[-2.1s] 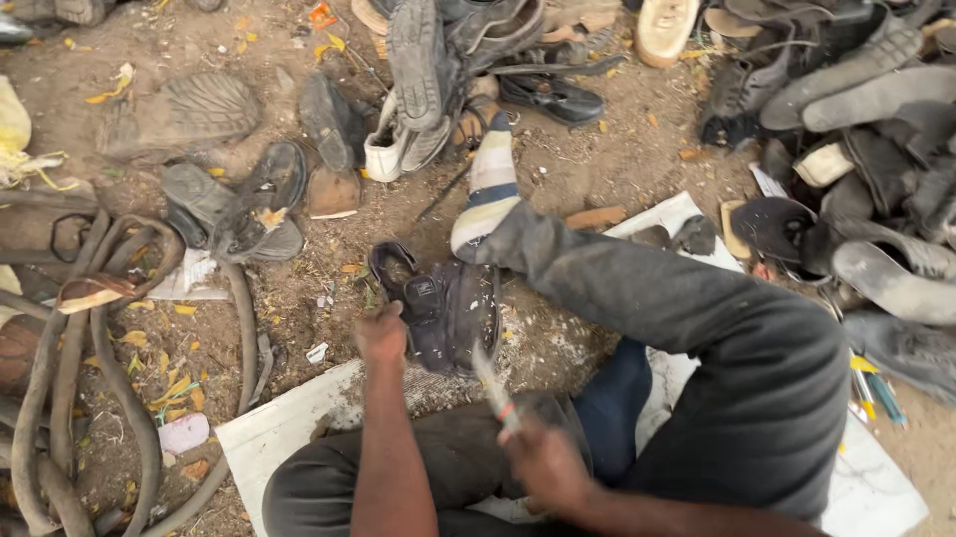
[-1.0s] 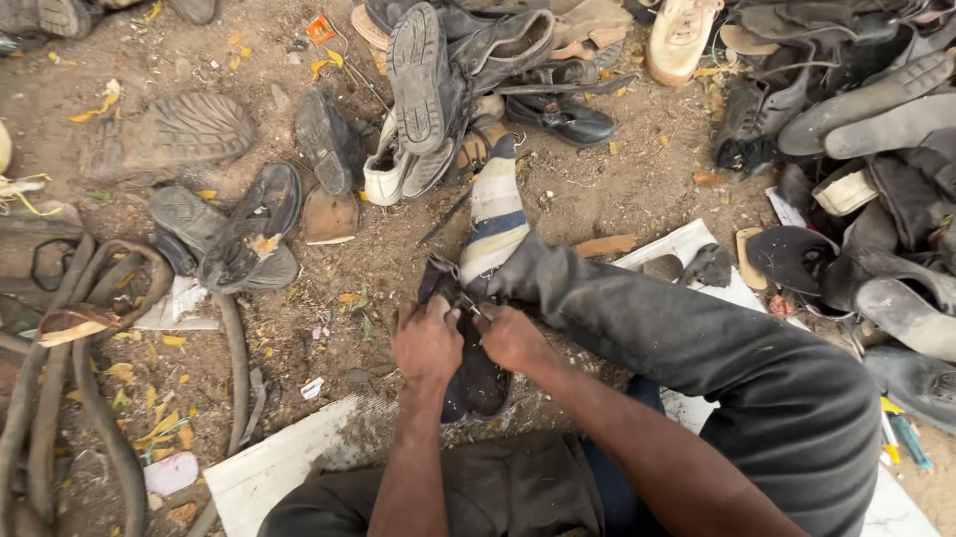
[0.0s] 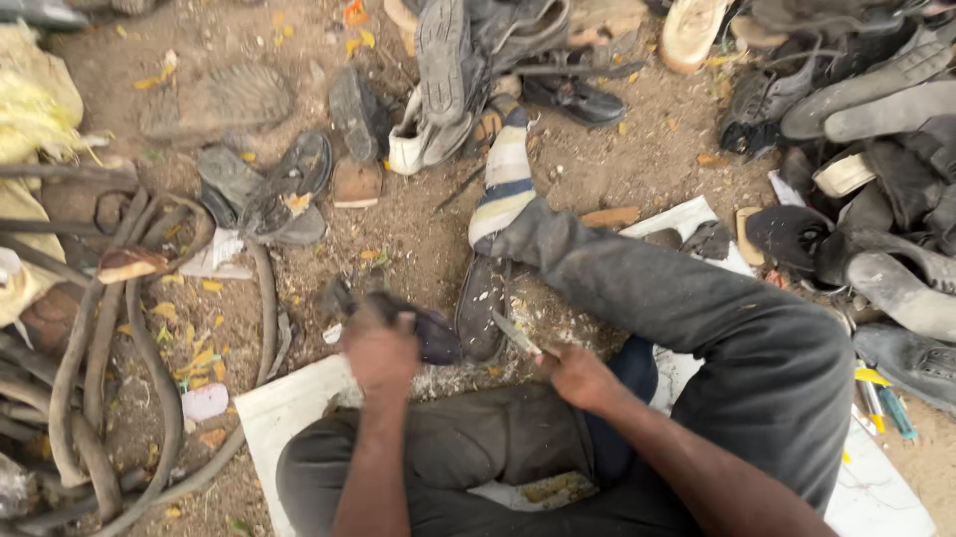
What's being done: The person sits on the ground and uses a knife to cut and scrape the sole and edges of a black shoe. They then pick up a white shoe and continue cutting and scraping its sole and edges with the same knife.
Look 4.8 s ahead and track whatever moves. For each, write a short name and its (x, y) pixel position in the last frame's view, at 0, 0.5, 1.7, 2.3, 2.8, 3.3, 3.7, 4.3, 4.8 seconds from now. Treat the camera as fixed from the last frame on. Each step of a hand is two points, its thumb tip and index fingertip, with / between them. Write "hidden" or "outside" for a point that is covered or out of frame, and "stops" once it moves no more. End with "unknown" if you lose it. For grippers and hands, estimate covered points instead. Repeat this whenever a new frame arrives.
knife with orange-banded handle: (523, 340) (499, 320) (510, 292) (478, 329) (471, 329) (461, 342) (452, 335) (479, 312) (513, 315)
dark purple-black shoe upper: (411, 325) (411, 288) hidden hidden hidden hidden hidden hidden hidden
black shoe sole: (481, 303) (481, 303) (411, 350) hidden hidden hidden hidden hidden hidden
gray treaded shoe sole: (442, 60) (442, 60) (442, 60) (442, 60) (411, 204) hidden hidden hidden hidden
dusty black shoe with tan patch: (288, 186) (288, 186) (288, 186) (288, 186) (288, 186) (288, 186) (265, 185) (377, 301) (400, 317)
left hand: (409, 321)/(379, 311) (435, 317)/(423, 302) (387, 371)/(392, 380) (437, 227)/(418, 209) (361, 267)/(363, 255) (239, 445)/(236, 439) (264, 221)/(228, 226) (362, 350)/(324, 338) (429, 340)/(413, 311)
right hand: (534, 357)/(533, 349) (513, 337)/(519, 339) (523, 316)/(526, 314) (489, 349)/(493, 345) (482, 347)/(484, 341) (472, 359)/(476, 354) (471, 359)/(474, 352) (490, 342)/(489, 342) (529, 365)/(520, 356)

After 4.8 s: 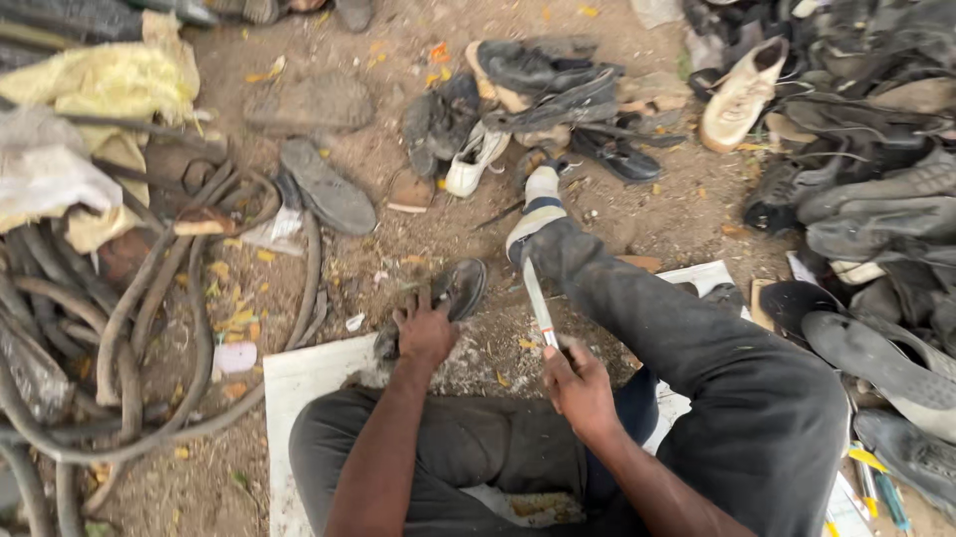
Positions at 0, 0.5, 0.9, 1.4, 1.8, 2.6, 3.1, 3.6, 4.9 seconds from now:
knife with orange-banded handle: (541, 310) (491, 350) (520, 319) (500, 337) (512, 304) (477, 307) (484, 322) (482, 334) (502, 343)
dusty black shoe with tan patch: (438, 306) (447, 314) (448, 316) (444, 297) (443, 287) (436, 310) (436, 311) (437, 313) (470, 322)
left hand: (459, 330)/(449, 304) (483, 326)/(461, 297) (471, 329)/(458, 314) (462, 307)/(458, 294) (463, 313)/(462, 292) (464, 319)/(459, 306) (462, 313)/(460, 308) (466, 318)/(462, 310) (492, 309)/(489, 306)
right hand: (547, 354)/(540, 348) (507, 382)/(501, 375) (529, 352)/(523, 349) (519, 373)/(517, 373) (522, 341)/(526, 349) (492, 334)/(494, 316) (503, 348)/(501, 324) (498, 353)/(496, 349) (509, 362)/(502, 362)

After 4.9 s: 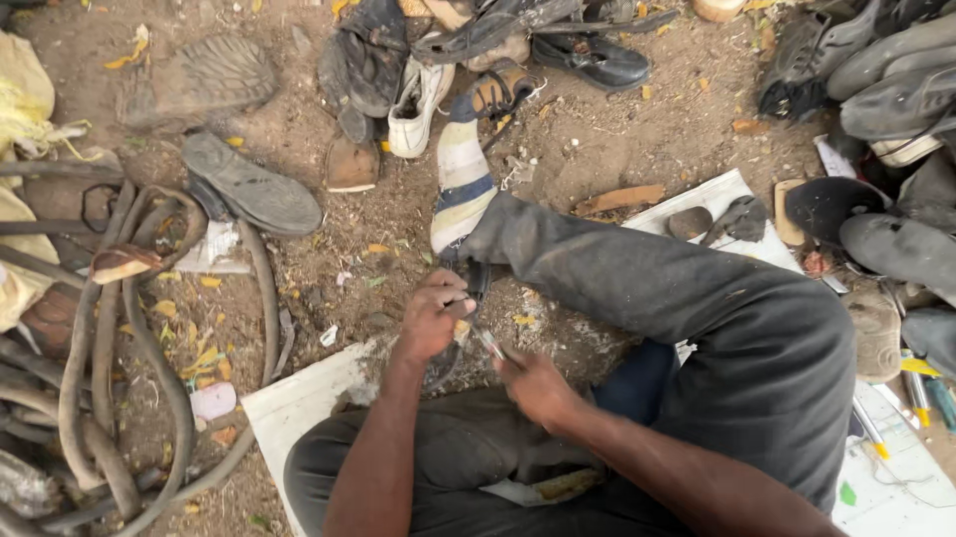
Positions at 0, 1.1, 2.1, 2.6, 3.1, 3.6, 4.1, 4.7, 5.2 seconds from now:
knife with orange-banded handle: (491, 346) (495, 393) (555, 367) (547, 351) (500, 319) (525, 350) (513, 345) (524, 383) (519, 368)
dusty black shoe with tan patch: (453, 318) (454, 316) (474, 317) (462, 305) (466, 299) (468, 308) (470, 309) (479, 321) (485, 311)
left hand: (472, 310)/(467, 306) (459, 338)/(448, 321) (470, 349)/(451, 328) (474, 309)/(462, 306) (472, 304)/(465, 314) (473, 314)/(468, 319) (468, 317)/(460, 315) (464, 322)/(459, 319) (474, 319)/(471, 318)
right hand: (503, 370)/(496, 366) (504, 409)/(506, 400) (558, 398)/(554, 403) (551, 383)/(548, 366) (506, 335)/(511, 325) (526, 357)/(524, 341) (526, 372)/(530, 371) (527, 390)/(522, 387) (520, 397)/(514, 396)

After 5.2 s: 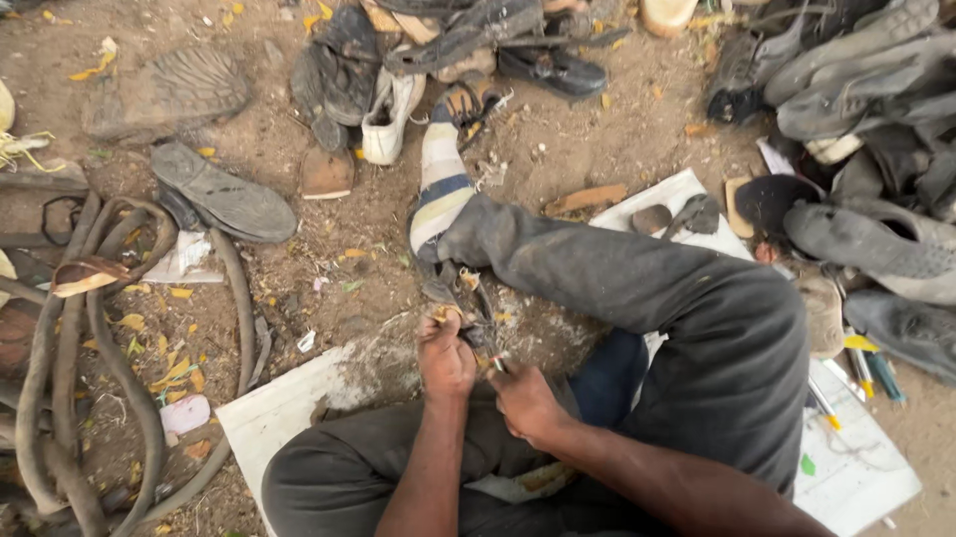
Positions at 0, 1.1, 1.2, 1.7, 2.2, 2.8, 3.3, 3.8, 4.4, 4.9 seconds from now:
knife with orange-banded handle: (494, 358) (497, 372) (504, 370) (511, 354) (518, 343) (521, 342) (518, 334) (515, 334) (503, 332) (509, 342)
dusty black shoe with tan patch: (459, 306) (465, 302) (468, 299) (470, 290) (475, 285) (483, 272) (470, 271) (472, 264) (468, 262) (476, 267)
left hand: (449, 314)/(446, 313) (484, 321)/(469, 297) (493, 337)/(475, 303) (485, 346)/(481, 333) (516, 315)/(510, 299) (506, 305)/(497, 288) (518, 314)/(511, 306) (514, 310)/(508, 304) (512, 297)/(510, 293) (506, 318)/(504, 298)
right hand: (496, 385)/(491, 386) (495, 384)/(491, 386) (500, 384)/(501, 381) (514, 374)/(510, 380) (516, 357)/(516, 369) (517, 362)/(515, 367) (519, 355)/(514, 362) (512, 352)/(516, 369) (501, 353)/(500, 358) (504, 350)/(499, 351)

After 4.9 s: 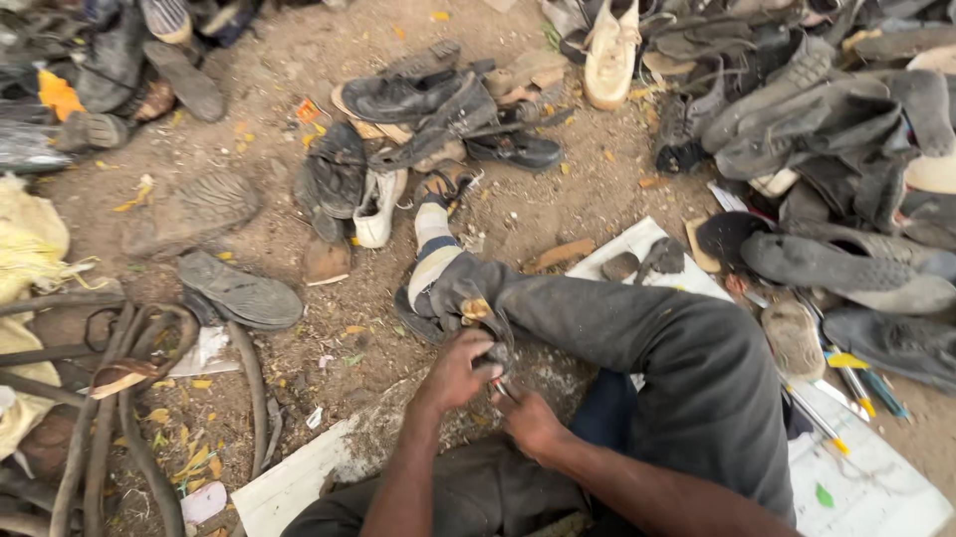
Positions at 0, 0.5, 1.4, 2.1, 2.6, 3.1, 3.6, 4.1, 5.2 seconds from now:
knife with orange-banded handle: (500, 388) (525, 394) (478, 373) (476, 402) (499, 423) (507, 402) (480, 380) (494, 415) (497, 432)
dusty black shoe with tan patch: (463, 319) (450, 359) (423, 383) (419, 390) (426, 389) (440, 364) (441, 373) (445, 382) (435, 374)
left hand: (495, 364)/(492, 345) (495, 382)/(492, 370) (457, 348)/(447, 347) (431, 352)/(429, 354) (460, 405)/(446, 378) (460, 379)/(447, 370) (454, 372)/(445, 376) (446, 377)/(444, 380) (467, 426)/(448, 405)
right hand: (496, 395)/(492, 397) (532, 409)/(540, 407) (486, 393)/(490, 385) (501, 439)/(503, 427) (507, 446)/(515, 431) (511, 421)/(515, 405) (485, 400)/(487, 390) (493, 430)/(502, 427) (506, 452)/(509, 443)

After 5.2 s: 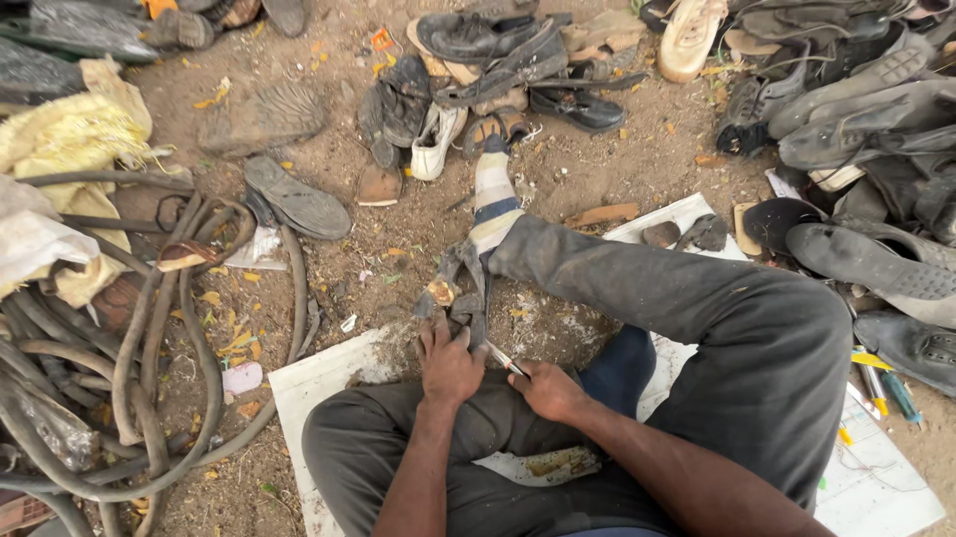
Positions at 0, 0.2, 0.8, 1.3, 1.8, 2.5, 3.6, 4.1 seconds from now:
knife with orange-banded handle: (506, 361) (514, 374) (509, 353) (514, 339) (514, 349) (519, 372) (480, 333) (491, 358)
dusty black shoe with tan patch: (457, 298) (459, 300) (463, 297) (465, 290) (459, 290) (476, 305) (429, 333) (420, 347)
left hand: (480, 349)/(465, 328) (486, 353)/(470, 336) (489, 323)/(476, 320) (489, 311)/(480, 317) (484, 306)/(478, 315) (478, 304)/(477, 317) (405, 337)/(422, 348) (412, 349)/(420, 351)
right hand: (512, 378)/(515, 373) (509, 383)/(514, 382) (514, 366)/(517, 364) (511, 346)/(522, 351) (514, 362)/(519, 363) (517, 387)/(523, 392) (487, 352)/(480, 328) (505, 367)/(499, 363)

